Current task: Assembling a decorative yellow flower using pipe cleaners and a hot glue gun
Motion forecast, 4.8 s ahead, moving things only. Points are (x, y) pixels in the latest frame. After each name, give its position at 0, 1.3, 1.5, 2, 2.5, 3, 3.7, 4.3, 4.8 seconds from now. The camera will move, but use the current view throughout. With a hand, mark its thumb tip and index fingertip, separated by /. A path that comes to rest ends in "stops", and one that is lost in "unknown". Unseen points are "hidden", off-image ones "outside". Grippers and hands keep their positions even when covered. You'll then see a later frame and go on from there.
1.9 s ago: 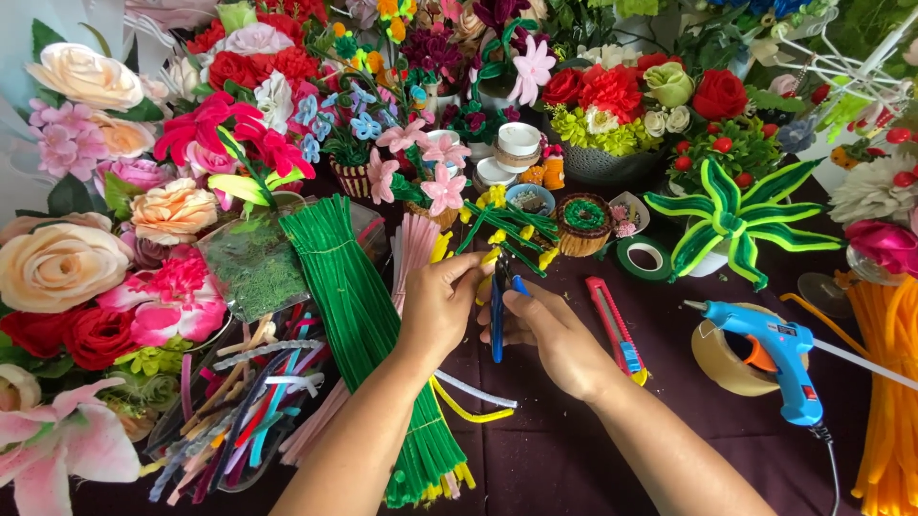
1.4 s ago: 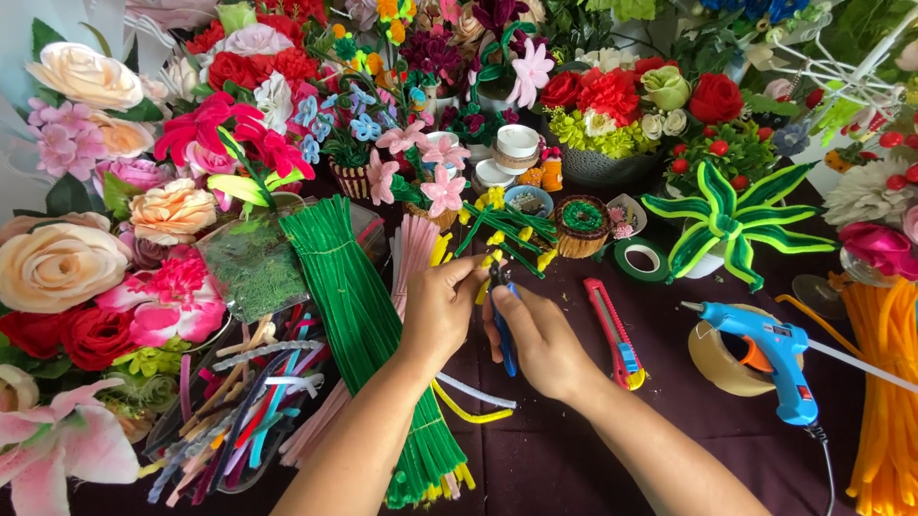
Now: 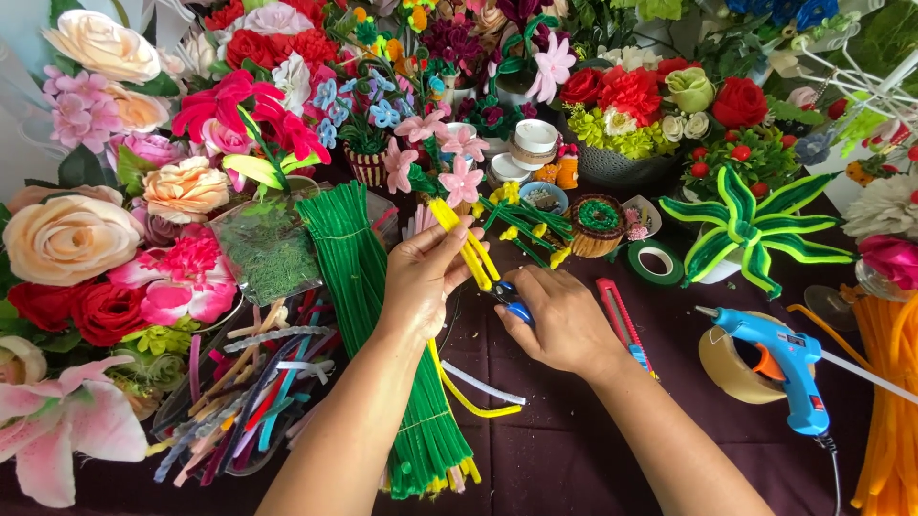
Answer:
blue-handled cutting pliers: (509, 301) (508, 329) stops
short yellow pipe cleaner piece: (465, 244) (488, 256) (486, 255) (482, 251) (510, 239) (494, 270) (510, 259) (503, 268) (500, 266)
short yellow pipe cleaner piece: hidden hidden hidden hidden (503, 322) (481, 317) stops
left hand: (466, 228)/(468, 214) (495, 243)/(501, 225) (491, 242)/(498, 227) (486, 237)/(492, 221) (511, 278)/(490, 244) (501, 259)/(495, 232) (508, 264)/(510, 245) (504, 251)/(508, 248) (507, 252)/(511, 253)
right hand: (502, 311)/(507, 284) (505, 284)/(498, 284) (505, 285)/(500, 284) (502, 287)/(493, 274) (524, 273)/(517, 269) (512, 278)/(507, 265) (508, 280)/(508, 289) (502, 278)/(496, 293) (504, 273)/(492, 296)

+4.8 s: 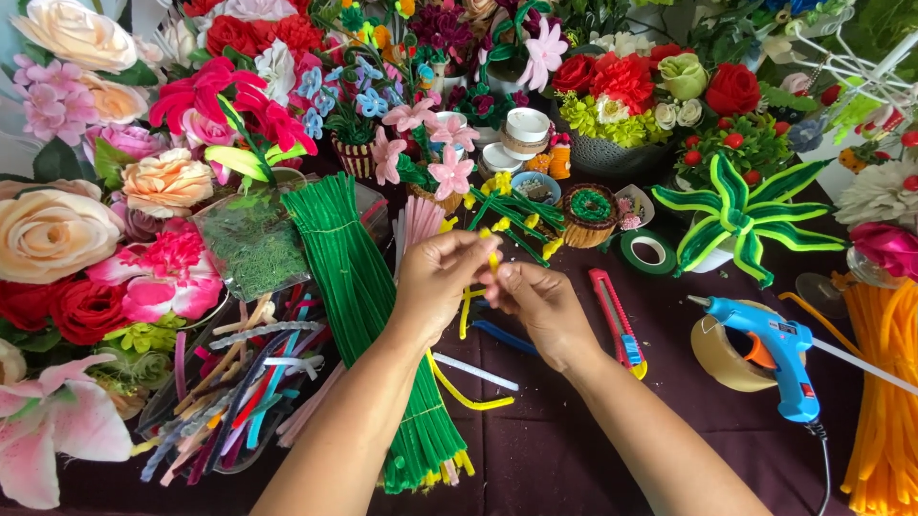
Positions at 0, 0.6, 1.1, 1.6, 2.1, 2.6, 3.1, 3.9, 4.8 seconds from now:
short yellow pipe cleaner piece: (492, 258) (464, 253) (474, 265) (468, 267) (476, 273) (480, 277) (477, 275) (455, 252) hidden
short yellow pipe cleaner piece: (475, 292) (488, 253) (493, 284) (498, 268) (497, 261) (504, 251) (499, 264) (471, 244) hidden
short yellow pipe cleaner piece: (465, 314) (465, 314) (465, 314) (465, 314) (465, 314) (465, 314) (465, 314) (465, 314) (492, 278)
left hand: (499, 245)/(503, 245) (460, 235)/(476, 222) (485, 234)/(489, 224) (483, 242)/(484, 232) (497, 251)/(495, 240) (505, 255)/(503, 241) (498, 249)/(495, 235) (461, 225)/(465, 222) (485, 235)/(490, 226)
right hand: (496, 266)/(484, 289) (502, 268)/(500, 268) (494, 279)/(485, 288) (509, 265)/(502, 251) (498, 278)/(495, 275) (502, 274)/(507, 274) (503, 267)/(500, 270) (462, 308)/(478, 288) (497, 277)/(490, 260)

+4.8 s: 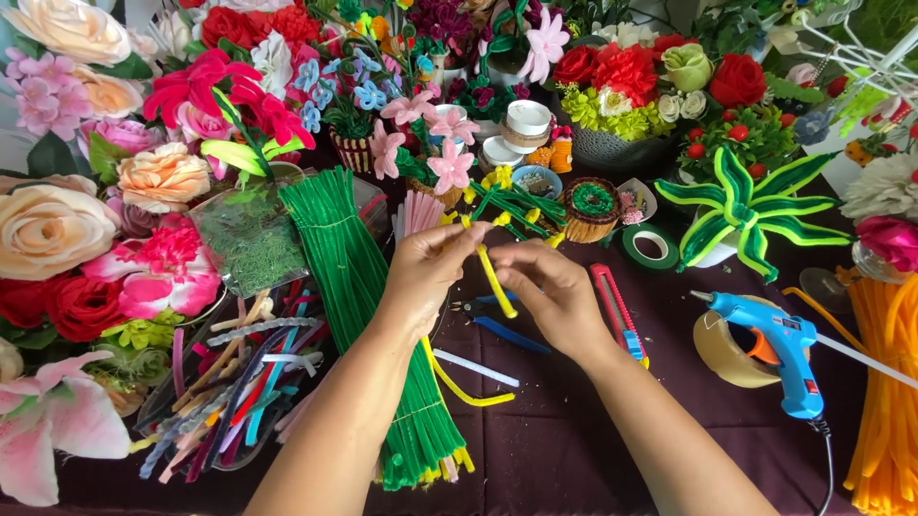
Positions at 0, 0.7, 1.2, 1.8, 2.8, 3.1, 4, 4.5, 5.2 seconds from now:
short yellow pipe cleaner piece: hidden hidden hidden hidden (443, 237) (440, 239) (438, 238) (443, 244) (469, 271)
short yellow pipe cleaner piece: (492, 275) (488, 261) (501, 245) (499, 259) hidden hidden hidden (484, 248) (498, 291)
green pipe cleaner: hidden hidden hidden hidden hidden hidden (523, 466) (543, 219) (521, 242)
left hand: (485, 230)/(491, 222) (503, 235)/(504, 228) (496, 251)/(509, 254) (502, 235)/(509, 249) (447, 202)/(451, 194) (439, 208)/(448, 196) (441, 198)/(444, 189) (489, 227)/(485, 222) (513, 274)/(510, 267)
right hand: (497, 273)/(491, 256) (496, 275)/(495, 278) (508, 258)/(504, 278) (506, 259)/(490, 284) (447, 354)/(440, 362) (404, 465)/(402, 446) outside (520, 229)/(512, 214) (509, 264)/(519, 262)

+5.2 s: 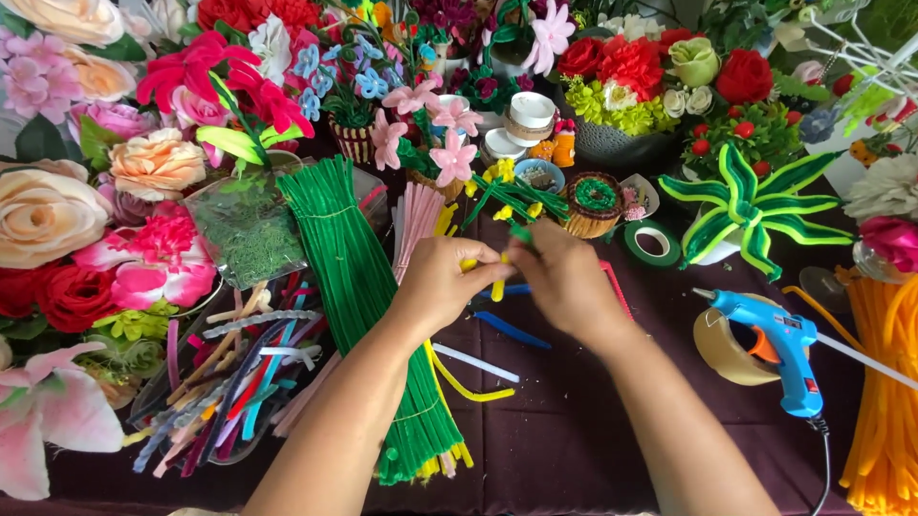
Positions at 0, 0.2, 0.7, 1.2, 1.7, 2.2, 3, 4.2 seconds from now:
short yellow pipe cleaner piece: (469, 264) (464, 262) (448, 243) (462, 215) (482, 191) (484, 199) (471, 216) (486, 224)
short yellow pipe cleaner piece: (498, 284) (498, 281) (494, 241) (520, 220) (516, 218) (511, 224) (481, 309) (481, 309)
green pipe cleaner: (522, 235) (525, 235) (523, 254) (542, 233) (526, 220) (524, 222) (509, 227) (500, 237)
left hand: (514, 266)/(511, 260) (507, 264)/(507, 260) (497, 230)/(495, 225) (516, 211)/(511, 206) (504, 210)/(499, 207) (504, 216)/(498, 210) (490, 211)/(488, 168) (481, 196)/(489, 189)
right hand: (510, 257)/(519, 255) (510, 246)/(512, 258) (492, 255)/(488, 267) (512, 239)/(509, 258) (527, 229)/(514, 221) (517, 240)/(508, 226) (514, 238)/(515, 219) (503, 246)/(501, 236)

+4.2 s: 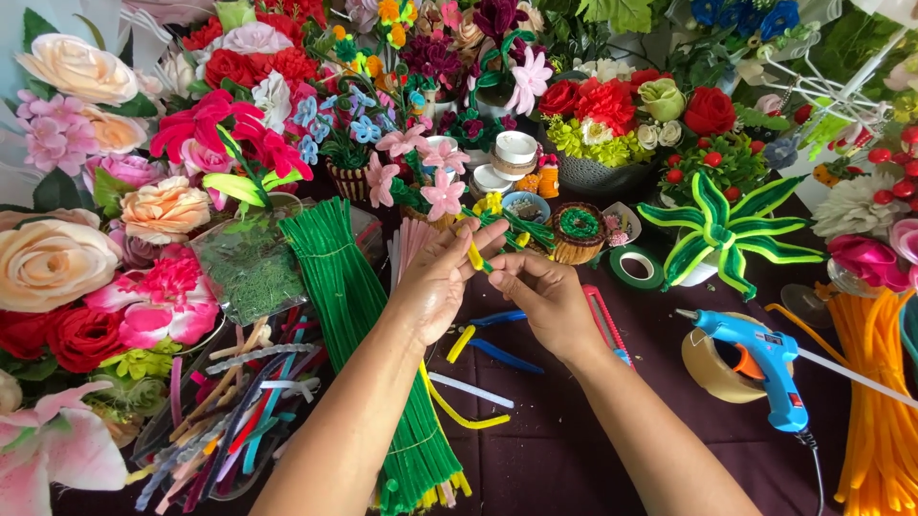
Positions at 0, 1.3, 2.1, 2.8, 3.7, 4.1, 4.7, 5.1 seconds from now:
short yellow pipe cleaner piece: (475, 255) (527, 248) (494, 250) (499, 250) (506, 256) (509, 269) (487, 271) (491, 274)
short yellow pipe cleaner piece: (460, 343) (463, 343) (486, 249) hidden hidden hidden hidden hidden
green pipe cleaner: (489, 267) (595, 354) (507, 261) hidden hidden (683, 383) (657, 355) (669, 362)
left hand: (469, 229)/(477, 223) (471, 355)/(464, 338) (485, 263)/(486, 245) (496, 270)/(507, 225) (505, 262)/(507, 250) (505, 269)/(511, 258) (522, 274)/(517, 258) (507, 270)/(509, 272)
right hand: (492, 275)/(490, 266) (526, 254)/(528, 237) (504, 268)/(505, 255) (500, 267)/(503, 249) (510, 265)/(507, 257) (509, 274)/(504, 251) (503, 275)/(509, 265) (508, 281)/(516, 274)

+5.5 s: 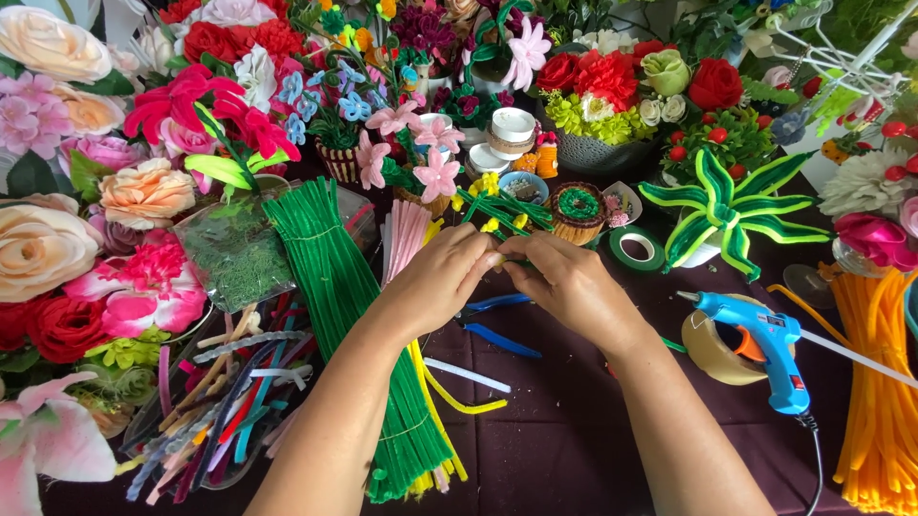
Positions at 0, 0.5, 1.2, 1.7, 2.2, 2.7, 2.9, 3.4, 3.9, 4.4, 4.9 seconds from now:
green pipe cleaner: (671, 345) (665, 338) (651, 328) (642, 330) (640, 287) (636, 339) (647, 305) (678, 320) (654, 309) (646, 301) (632, 302)
left hand: (493, 257)/(494, 259) (488, 258)/(497, 255) (507, 264)/(501, 245) (484, 247)/(487, 250) (484, 269)/(488, 281) (489, 238)/(485, 255) (480, 250)/(477, 265) (492, 268)/(492, 283) (493, 253)/(486, 266) (487, 244)/(488, 249) (475, 268)/(465, 282)
right hand: (502, 267)/(517, 267) (505, 263)/(511, 263) (516, 249)/(504, 246) (511, 247)/(514, 236) (508, 255)/(508, 254) (503, 252)/(503, 242) (512, 248)/(505, 245) (520, 256)/(507, 251) (513, 247)/(515, 244) (506, 246)/(507, 228) (497, 254)/(496, 259)

